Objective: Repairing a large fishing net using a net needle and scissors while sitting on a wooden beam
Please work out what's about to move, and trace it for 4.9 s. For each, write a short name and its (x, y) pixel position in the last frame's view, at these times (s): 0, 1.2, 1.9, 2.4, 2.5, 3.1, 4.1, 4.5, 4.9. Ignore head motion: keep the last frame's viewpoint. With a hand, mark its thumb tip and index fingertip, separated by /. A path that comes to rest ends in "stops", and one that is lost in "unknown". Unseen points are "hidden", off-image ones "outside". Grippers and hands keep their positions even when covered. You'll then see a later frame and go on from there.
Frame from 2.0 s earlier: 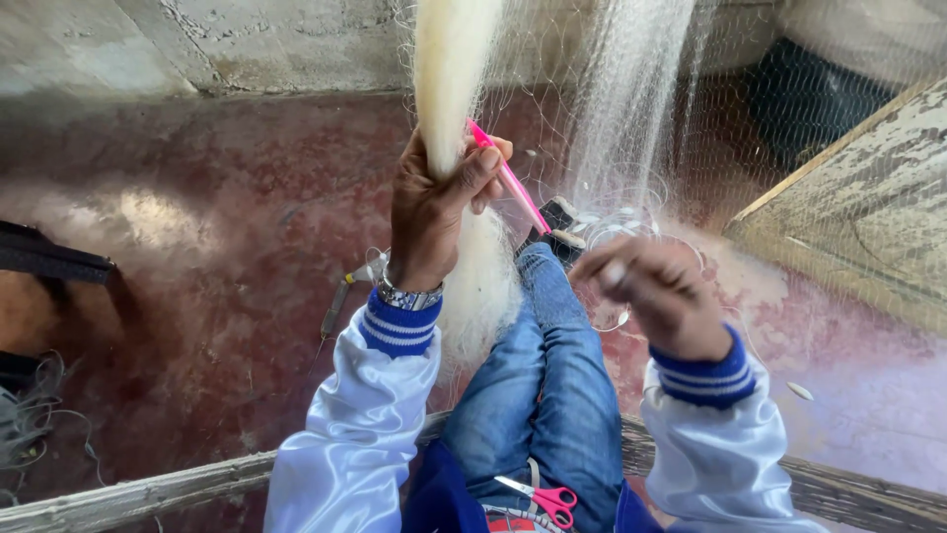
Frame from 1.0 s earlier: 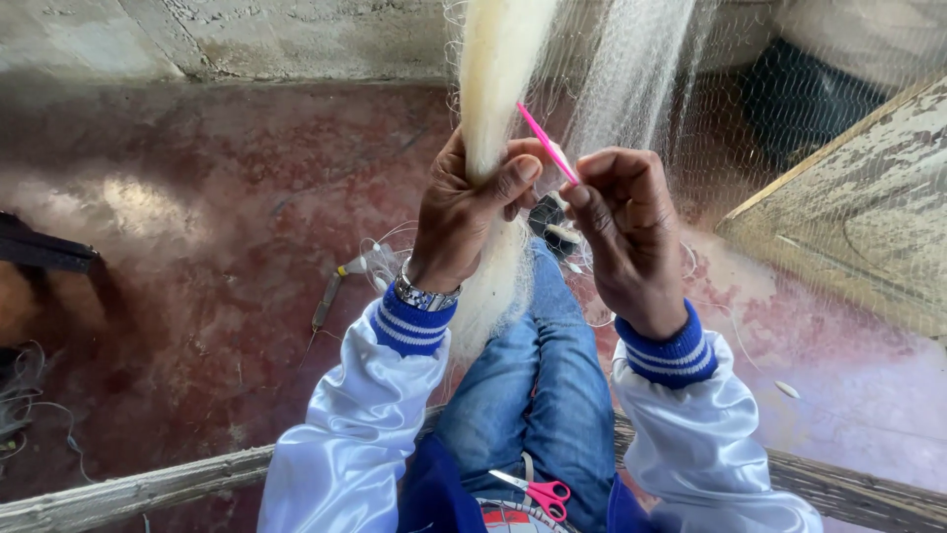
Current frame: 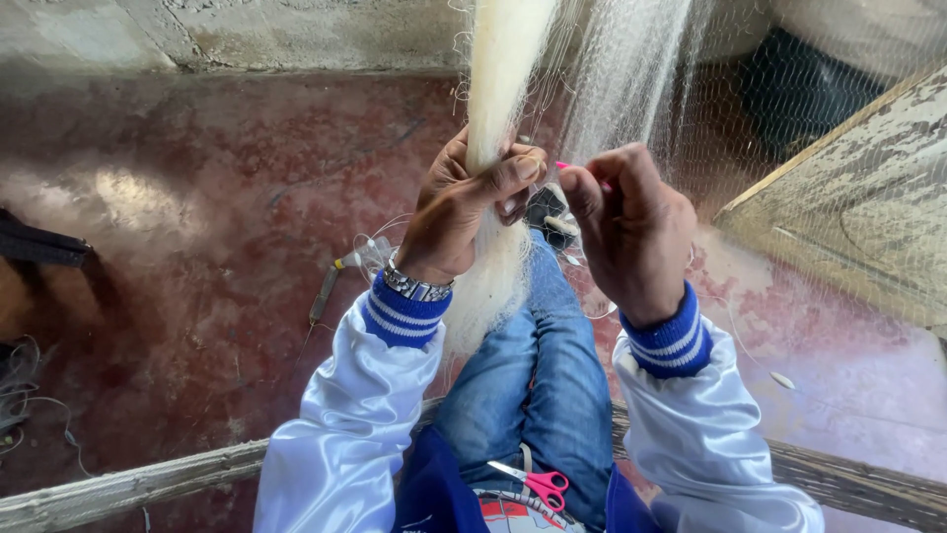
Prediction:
pink net needle: (580, 175) (581, 177) (617, 167) (611, 169) (612, 170) (557, 162) (624, 196) (696, 263) (640, 312)
white nylon fishing net: (487, 148) (481, 150) (470, 148) (472, 151) (472, 152) (482, 153) (477, 153) (481, 156) (468, 152)
left hand: (532, 166)/(511, 154) (530, 163)/(506, 153) (510, 154)/(501, 144) (524, 164)/(512, 149) (523, 163)/(508, 150) (535, 170)/(519, 156) (528, 167)/(509, 162) (533, 167)/(513, 157) (518, 159)/(499, 149)
right hand: (570, 171)/(590, 184) (547, 169)/(550, 167) (579, 164)/(576, 169) (574, 168)/(571, 171) (574, 169)/(570, 170) (568, 186)/(574, 144) (620, 204)/(651, 170) (731, 280)/(697, 246) (628, 308)/(619, 284)

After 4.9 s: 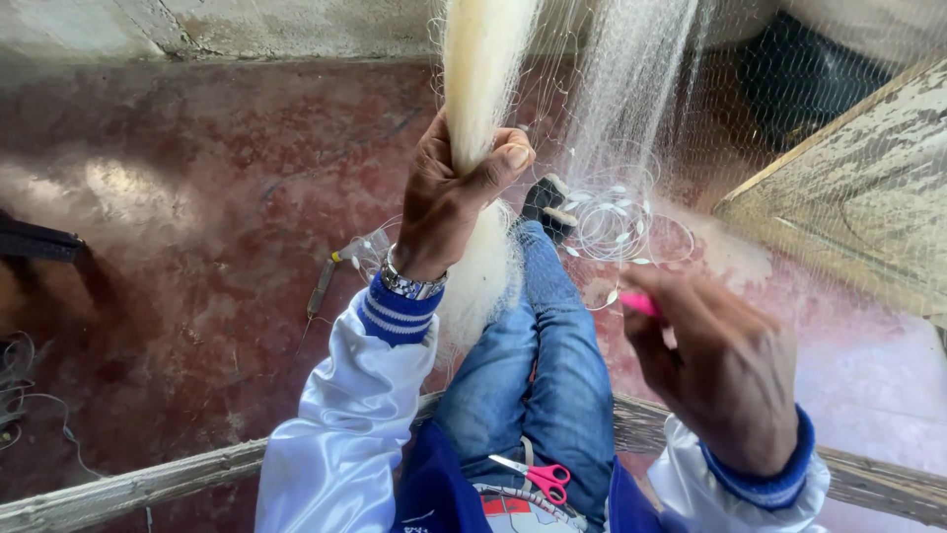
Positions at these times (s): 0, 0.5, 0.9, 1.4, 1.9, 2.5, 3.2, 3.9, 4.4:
pink net needle: (648, 309) (574, 328) (598, 340) (545, 167) (544, 181) (688, 294) (592, 313) (593, 263) (552, 224)
white nylon fishing net: (471, 144) (462, 139) (492, 152) (476, 148) (497, 152) (476, 150) (438, 136) (451, 143) (471, 158)
left hand: (523, 152)/(504, 140) (504, 145)/(502, 139) (548, 189)/(503, 148) (507, 147)/(500, 160) (533, 161)/(524, 154) (507, 159)/(495, 155) (461, 125)/(496, 133) (472, 149)/(464, 193) (490, 165)/(498, 173)
right hand: (636, 305)/(627, 281) (561, 327)/(548, 312) (584, 345)/(546, 315) (554, 165)/(555, 156) (533, 194)/(525, 170) (660, 293)/(664, 266) (579, 303)/(560, 297) (579, 270)/(586, 236) (554, 225)/(549, 210)

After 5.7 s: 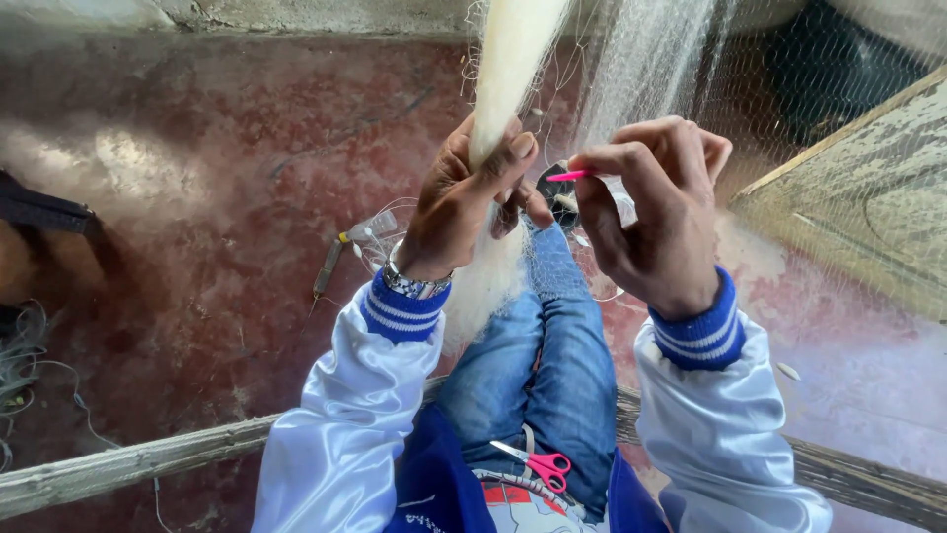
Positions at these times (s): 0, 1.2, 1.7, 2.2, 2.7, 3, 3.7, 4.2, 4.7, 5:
pink net needle: (577, 175) (684, 187) (681, 171) (927, 216) (937, 305) (944, 372) (585, 170) (544, 182) (578, 224) (710, 199)
left hand: (528, 144)/(514, 157) (548, 182)/(523, 152) (559, 204)/(518, 158) (548, 174)/(496, 142) (550, 173)/(502, 143) (555, 176)/(512, 142) (516, 143)/(513, 133) (518, 143)/(506, 145) (548, 182)/(534, 159) (537, 182)/(519, 150)
right hand: (585, 176)/(575, 164) (686, 206)/(672, 181) (688, 181)/(630, 171) outside/(867, 212) (802, 347)/(870, 363) (932, 379)/(866, 428) (578, 178)/(575, 160) (543, 185)/(541, 171) (587, 241)/(566, 218) (696, 205)/(685, 180)

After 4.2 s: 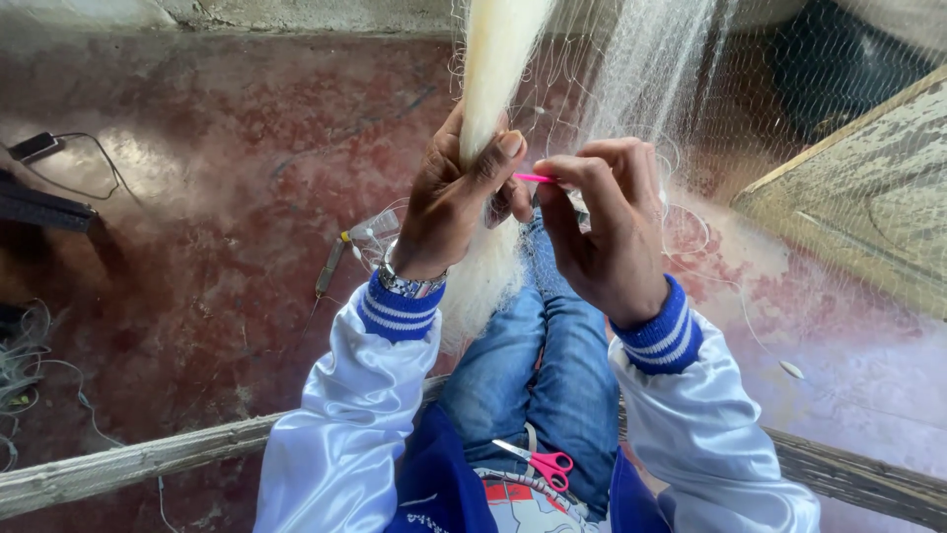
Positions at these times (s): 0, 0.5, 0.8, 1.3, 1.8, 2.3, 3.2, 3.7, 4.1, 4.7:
pink net needle: (545, 179) (579, 220) (711, 196) (657, 251) (684, 178) (619, 188) (575, 110) (596, 112) (466, 315) (570, 172)
white nylon fishing net: (479, 133) (504, 144) (490, 148) (497, 150) (486, 146) (460, 110) (494, 125) (506, 124) (480, 120) (490, 135)
left hand: (518, 140)/(506, 142) (549, 180)/(534, 156) (538, 179)/(519, 147) (551, 199)/(503, 159) (543, 184)/(508, 154) (492, 106)/(511, 114) (524, 122)/(541, 121) (536, 125)/(551, 122) (502, 114)/(531, 145) (528, 149)/(512, 145)
right hand: (544, 182)/(542, 168) (587, 237)/(566, 215) (697, 201)/(685, 177) (625, 260)/(607, 256) (643, 195)/(620, 178) (589, 197)/(588, 205) (588, 122)/(590, 115) (597, 111)/(588, 87) (477, 323)/(458, 300) (578, 176)/(569, 159)

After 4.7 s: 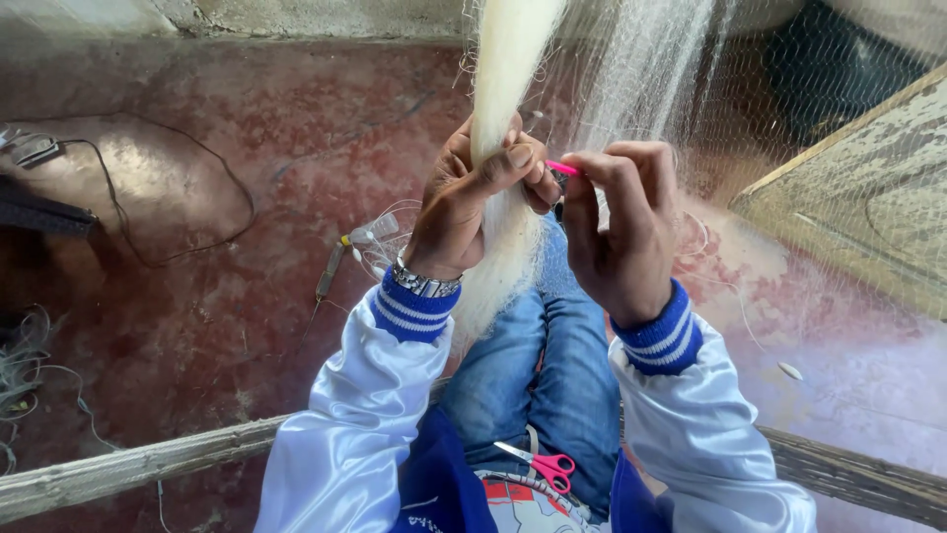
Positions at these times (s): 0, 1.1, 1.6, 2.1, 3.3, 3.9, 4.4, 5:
pink net needle: (570, 170) (856, 445) (847, 382) (597, 229) (692, 175) (691, 265) (690, 331) (555, 187)
white nylon fishing net: (490, 135) (497, 143) (509, 146) (484, 130) (507, 142) (483, 137) stops
left hand: (528, 148)/(512, 145) (542, 162)/(530, 143) (555, 167)/(538, 145) (513, 118)/(515, 130) (558, 161)/(543, 141) (516, 137)/(509, 126) (515, 141)/(516, 141) (507, 141)/(509, 148)
right hand: (577, 174)/(568, 157) (830, 454)/(814, 439) (924, 406)/(912, 402) (607, 220)/(600, 205) (695, 180)/(690, 166) outside/(902, 324) (685, 347)/(662, 327) (564, 196)/(563, 183)

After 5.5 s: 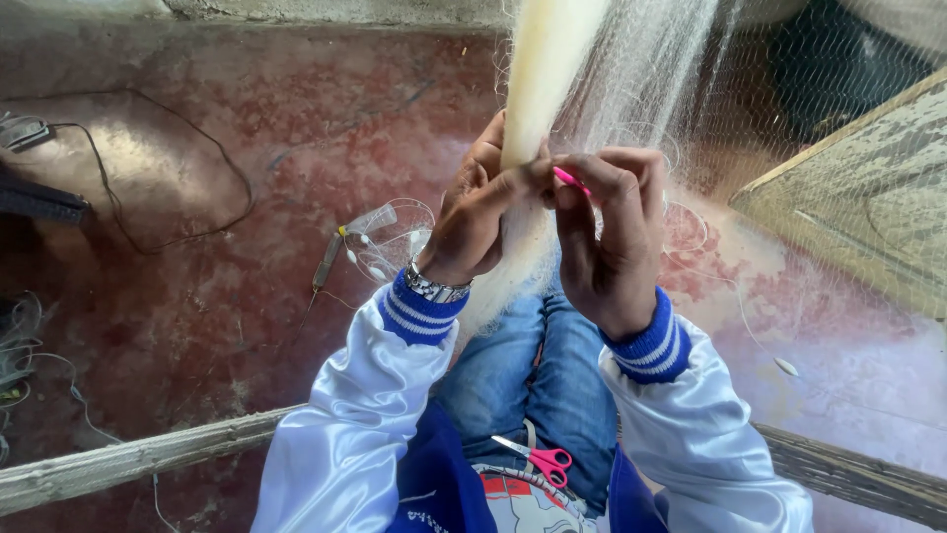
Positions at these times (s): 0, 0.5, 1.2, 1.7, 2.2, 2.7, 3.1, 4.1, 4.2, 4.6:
pink net needle: (574, 184) (718, 251) (635, 187) (848, 305) (768, 323) (586, 185) (578, 202) (642, 208) (623, 210) (618, 212)
left hand: (546, 161)/(547, 131) (548, 144)/(537, 133) (563, 158)/(551, 144) (563, 181)/(528, 145) (578, 187)/(536, 153) (540, 155)/(534, 152) (551, 155)/(549, 146) (560, 183)/(557, 137) (560, 184)/(558, 137) (561, 185)/(550, 146)
right hand: (569, 192)/(565, 153) (695, 269)/(686, 241) (641, 206)/(633, 167) (935, 346)/(905, 298) (746, 330)/(718, 323) (585, 189)/(580, 176) (579, 214)/(584, 178) (616, 208)/(611, 180) (595, 213)/(589, 186) (589, 218)/(577, 207)

